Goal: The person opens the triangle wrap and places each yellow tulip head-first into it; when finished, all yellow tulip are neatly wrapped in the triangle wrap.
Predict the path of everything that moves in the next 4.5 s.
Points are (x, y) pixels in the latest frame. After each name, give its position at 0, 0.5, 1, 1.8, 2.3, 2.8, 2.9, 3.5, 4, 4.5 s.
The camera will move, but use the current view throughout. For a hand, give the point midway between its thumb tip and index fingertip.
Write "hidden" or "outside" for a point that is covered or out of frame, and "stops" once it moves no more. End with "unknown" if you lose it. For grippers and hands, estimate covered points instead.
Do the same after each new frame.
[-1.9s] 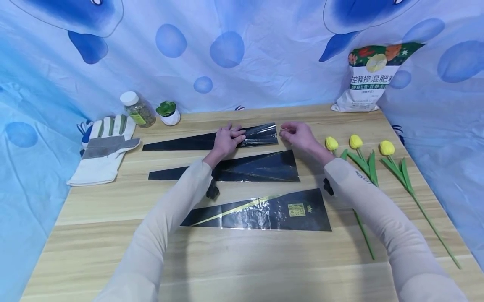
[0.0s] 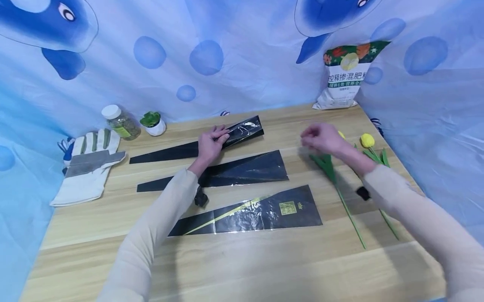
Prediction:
yellow tulip with green stem: (334, 181) (334, 181) (333, 182) (328, 167) (322, 134) (318, 114) (318, 112) (319, 97) (304, 104) (288, 113)
right hand: (299, 140) (337, 186) (333, 188) (328, 170) (319, 138) (311, 119) (312, 116) (310, 101) (295, 106) (279, 116)

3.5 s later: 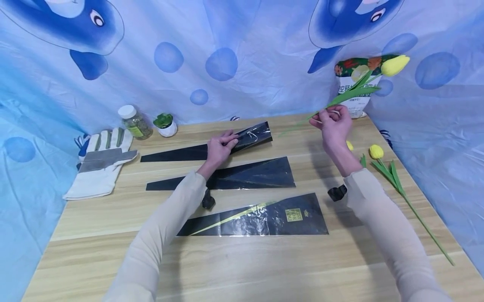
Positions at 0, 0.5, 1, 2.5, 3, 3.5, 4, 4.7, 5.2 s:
yellow tulip with green stem: (330, 106) (315, 111) (298, 120) (281, 141) (280, 139) (280, 139) (280, 140) (278, 140) (274, 139)
right hand: (321, 109) (306, 113) (289, 122) (275, 140) (294, 135) (307, 133) (306, 132) (306, 134) (297, 134)

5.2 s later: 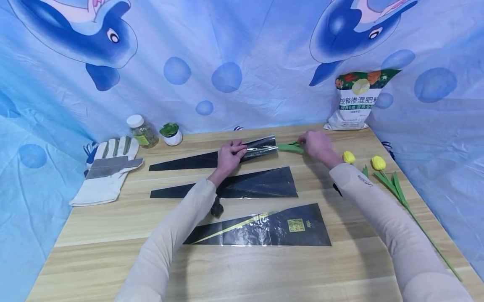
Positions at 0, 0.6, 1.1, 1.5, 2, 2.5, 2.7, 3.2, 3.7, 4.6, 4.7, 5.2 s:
yellow tulip with green stem: (277, 148) (265, 149) (256, 151) (251, 152) (251, 152) (251, 152) (249, 151) (238, 153) (228, 153) (229, 146) stops
black triangular flower wrap: (221, 157) (221, 157) (223, 158) (223, 157) (224, 157) (224, 157) (223, 157) (224, 155) (225, 154) (225, 150) stops
left hand: (242, 148) (243, 149) (245, 149) (246, 150) (246, 150) (245, 150) (245, 148) (247, 147) (248, 145) (249, 143) (249, 147) (249, 170)
right hand: (299, 143) (290, 145) (282, 147) (278, 148) (282, 144) (290, 144) (287, 144) (278, 144) (273, 140) (294, 146) (295, 150) (294, 162)

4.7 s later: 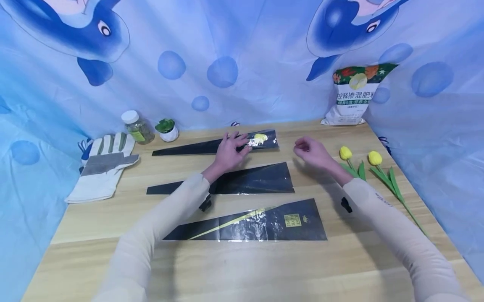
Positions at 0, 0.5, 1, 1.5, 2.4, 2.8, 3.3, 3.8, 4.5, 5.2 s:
black triangular flower wrap: (229, 183) (228, 177) (228, 175) stops
left hand: (246, 144) (246, 167) (251, 167) (250, 166) (251, 166) (252, 170) (251, 168) (249, 165) stops
right hand: (292, 147) (291, 159) (291, 163) (292, 158) (283, 156) (282, 161) (283, 161) (285, 161) (283, 151) (280, 150)

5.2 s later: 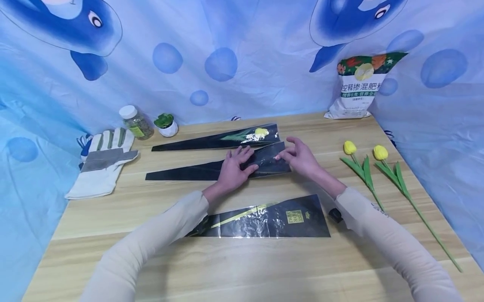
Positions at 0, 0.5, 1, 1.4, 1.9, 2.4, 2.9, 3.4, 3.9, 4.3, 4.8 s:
yellow tulip with green stem: (372, 190) (372, 190) (372, 190) (372, 190) (372, 190) (374, 192) (374, 192) (372, 191) (370, 190) (368, 181) (364, 162)
right hand: (281, 145) (280, 146) (298, 156) (339, 170) (379, 193) (375, 198) (374, 196) (372, 196) (371, 194) (370, 187) (362, 170)

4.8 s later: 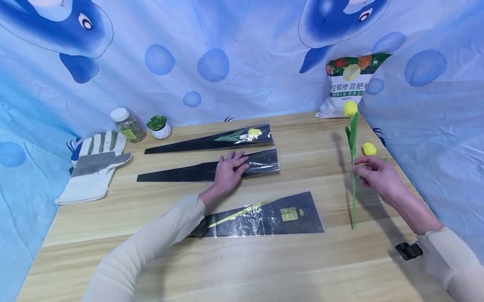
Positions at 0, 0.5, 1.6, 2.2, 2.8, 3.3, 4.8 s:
yellow tulip with green stem: (353, 159) (348, 152) (344, 138) (338, 137) (322, 141) (315, 146) (300, 153)
right hand: (351, 167) (344, 157) (337, 144) (329, 141) (312, 145) (305, 149) (289, 156)

